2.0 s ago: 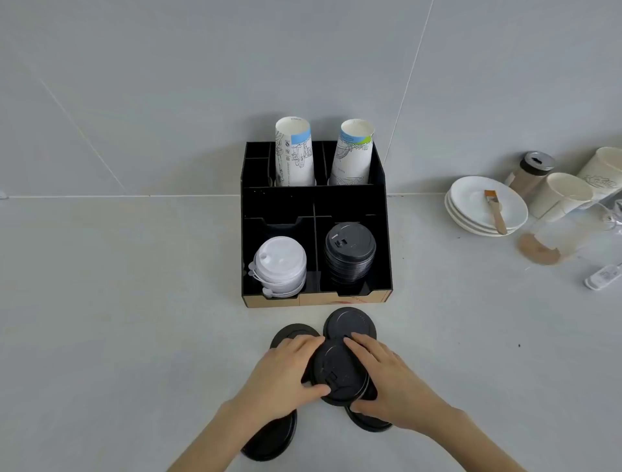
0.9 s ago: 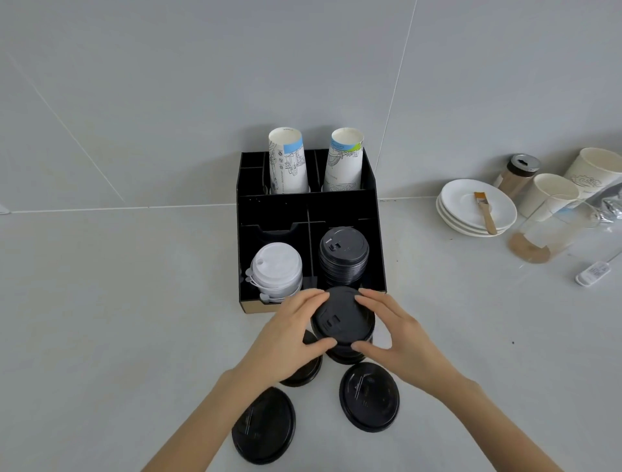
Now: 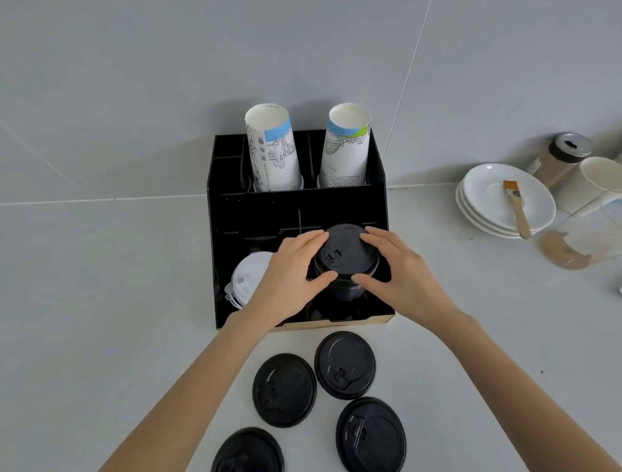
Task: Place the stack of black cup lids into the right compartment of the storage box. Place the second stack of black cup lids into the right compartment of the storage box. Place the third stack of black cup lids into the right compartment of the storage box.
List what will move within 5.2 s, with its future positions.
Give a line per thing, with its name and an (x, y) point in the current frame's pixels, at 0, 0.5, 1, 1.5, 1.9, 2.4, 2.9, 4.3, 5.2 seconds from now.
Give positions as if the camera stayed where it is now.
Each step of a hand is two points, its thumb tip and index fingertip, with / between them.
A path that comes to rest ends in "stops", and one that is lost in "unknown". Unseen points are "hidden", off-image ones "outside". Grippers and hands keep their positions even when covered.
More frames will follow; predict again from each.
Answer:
stack of black cup lids: (347, 252) (344, 261) (345, 263) (345, 266) (345, 266) (345, 266) (345, 266) hidden hidden
stack of black cup lids: (345, 364) (345, 364) (345, 364) (345, 364) (345, 360) (344, 357) (348, 317) (346, 257) (343, 249)
left hand: (336, 268)/(327, 225) (332, 277)/(324, 239) (330, 279)/(325, 241) (333, 349)/(335, 309) (334, 377)/(329, 331) (343, 386)/(333, 330) (345, 350)/(335, 292) (338, 284)/(329, 240) (368, 464)/(367, 393)
right hand: (353, 272)/(359, 229) (349, 281)/(355, 240) (352, 284)/(358, 242) (366, 343)/(361, 306) (369, 381)/(362, 336) (359, 385)/(359, 339) (365, 352)/(372, 307) (364, 283)/(372, 244) (380, 466)/(394, 403)

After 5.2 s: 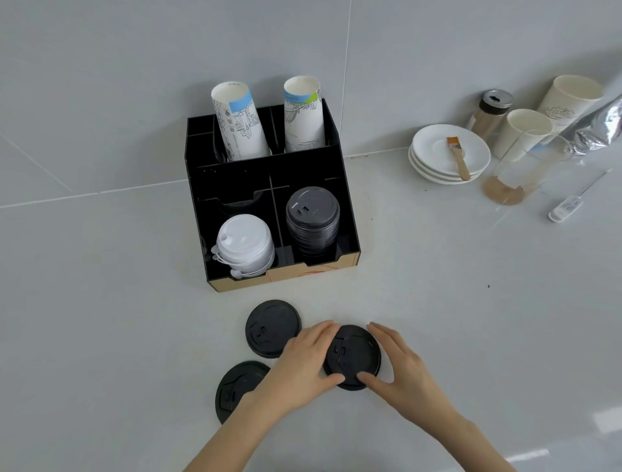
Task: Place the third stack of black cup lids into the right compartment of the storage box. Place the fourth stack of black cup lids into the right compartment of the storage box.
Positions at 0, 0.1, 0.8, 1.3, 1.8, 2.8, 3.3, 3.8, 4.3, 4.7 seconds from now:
stack of black cup lids: (352, 357) (353, 357) (347, 329) (333, 286) (321, 224) (311, 206) (306, 205) stops
stack of black cup lids: (273, 328) (273, 328) (273, 328) (273, 328) (273, 328) (273, 328) (273, 328) (266, 328) (266, 327) (272, 303)
left hand: (347, 368)/(342, 315) (348, 373)/(345, 319) (348, 342)/(329, 295) (328, 301)/(312, 258) (315, 237)/(295, 204) (306, 225)/(291, 196) (267, 269)/(259, 242) (265, 342)/(250, 303) (267, 339)/(250, 298) (275, 320)/(260, 279)
right hand: (356, 366)/(364, 318) (355, 376)/(362, 324) (362, 346)/(367, 309) (350, 303)/(352, 267) (339, 235)/(335, 201) (321, 221)/(321, 188) (295, 259)/(287, 228) (282, 343)/(276, 297) (281, 339)/(277, 299) (291, 318)/(285, 280)

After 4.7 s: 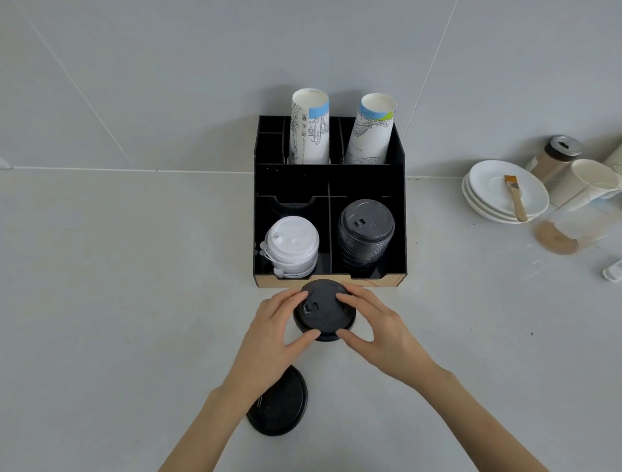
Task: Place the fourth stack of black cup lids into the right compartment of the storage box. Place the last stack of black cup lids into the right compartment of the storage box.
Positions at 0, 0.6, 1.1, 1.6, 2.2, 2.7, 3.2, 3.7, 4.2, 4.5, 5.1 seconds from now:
stack of black cup lids: (325, 309) (368, 245) (369, 217) stops
stack of black cup lids: (278, 401) (278, 401) (278, 401) (278, 401) (278, 401) (278, 401) (278, 401) (278, 401) (276, 397) (280, 390) (301, 348)
left hand: (325, 327)/(312, 283) (366, 257)/(348, 222) (363, 236)/(348, 204) (365, 235)/(350, 206) (364, 233)/(352, 206) (358, 234)/(347, 204) (310, 283)/(300, 250) (269, 395)/(256, 335) (258, 431)/(261, 359) (264, 424)/(263, 353) (302, 371)/(284, 320)
right hand: (336, 327)/(334, 288) (377, 260)/(375, 220) (378, 233)/(372, 199) (380, 233)/(375, 200) (377, 235)/(382, 198) (372, 236)/(379, 197) (338, 278)/(336, 238) (291, 381)/(287, 331) (283, 416)/(277, 357) (291, 405)/(283, 352) (313, 364)/(311, 318)

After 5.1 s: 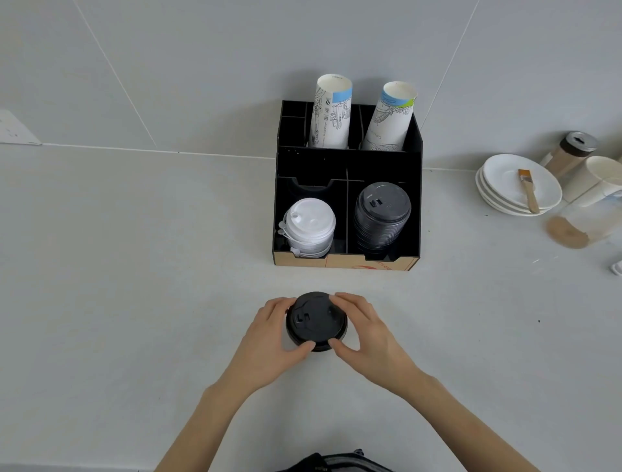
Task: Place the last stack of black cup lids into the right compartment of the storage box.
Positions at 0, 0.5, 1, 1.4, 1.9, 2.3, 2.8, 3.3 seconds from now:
stack of black cup lids: (316, 321) (351, 269) (383, 219) (383, 203) (379, 208) stops
left hand: (319, 339)/(301, 293) (358, 286)/(338, 243) (381, 231)/(365, 196) (385, 210)/(369, 180) (381, 212)/(364, 184) (379, 215)/(365, 186) (379, 218)/(366, 188) (373, 212)/(362, 182)
right hand: (329, 333)/(328, 291) (363, 287)/(370, 246) (400, 232)/(405, 191) (401, 211)/(407, 175) (394, 214)/(400, 182) stops

